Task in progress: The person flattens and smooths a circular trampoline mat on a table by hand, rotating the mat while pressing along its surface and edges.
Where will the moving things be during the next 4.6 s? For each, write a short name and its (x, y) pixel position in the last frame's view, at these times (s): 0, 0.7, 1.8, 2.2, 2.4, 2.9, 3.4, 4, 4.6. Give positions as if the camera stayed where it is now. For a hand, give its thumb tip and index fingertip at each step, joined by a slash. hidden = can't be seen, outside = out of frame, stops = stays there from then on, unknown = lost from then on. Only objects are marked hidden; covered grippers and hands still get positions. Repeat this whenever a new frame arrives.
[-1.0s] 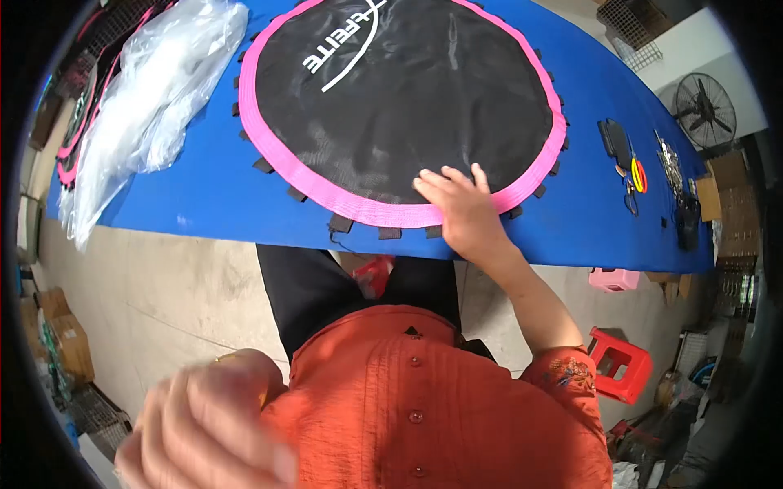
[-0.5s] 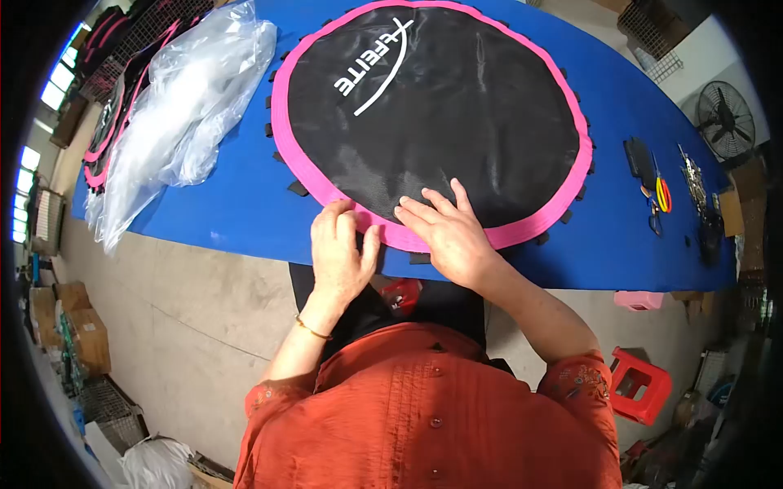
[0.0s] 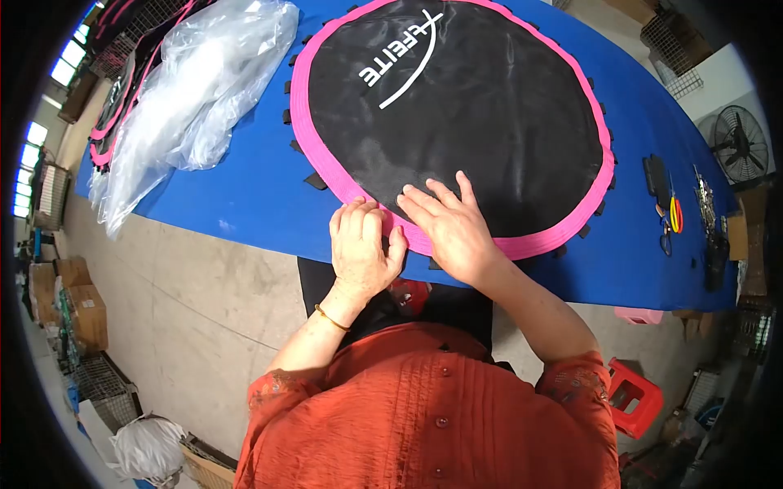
round black trampoline mat with pink rim: (453, 112) (457, 110) (463, 115) (462, 115) (459, 123) (454, 133) (467, 118) (465, 108) (448, 101)
left hand: (397, 229)/(383, 210) (397, 229)/(384, 218) (392, 230)/(380, 209) (350, 203)/(338, 182) (346, 204)/(314, 179) (384, 229)/(351, 194) (346, 174)/(333, 138) (360, 185)/(314, 156) (376, 206)/(325, 160)
right hand: (431, 232)/(405, 198) (486, 226)/(469, 197) (593, 186)/(590, 160) (584, 205)/(582, 183) (564, 237)/(565, 210) (565, 248)/(558, 219) (536, 255)/(534, 228) (515, 255)/(506, 222) (458, 242)/(425, 213)

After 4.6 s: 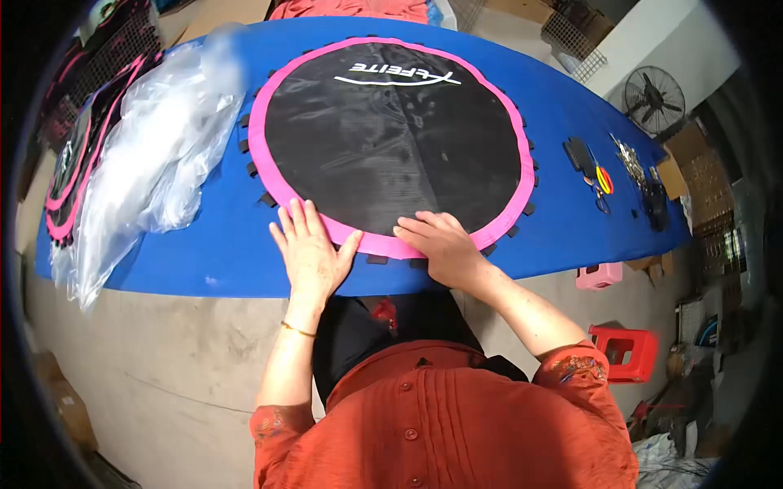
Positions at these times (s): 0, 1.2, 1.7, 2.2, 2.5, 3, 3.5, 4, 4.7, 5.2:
round black trampoline mat with pink rim: (391, 136) (392, 140) (393, 138) (393, 143) (398, 145) stops
left hand: (356, 234)/(302, 201) (355, 234)/(303, 200) (355, 235)/(304, 200) (350, 235)/(313, 204) (417, 260)/(406, 235) (439, 263)/(422, 229) (458, 270)/(442, 232) (454, 263)/(442, 225) (413, 248)/(397, 219) (386, 235)/(366, 208)
right hand: (432, 249)/(400, 230) (452, 236)/(419, 232) (425, 237)/(396, 231) (450, 239)/(432, 235) (437, 243)/(430, 240) (470, 167)/(466, 161) stops

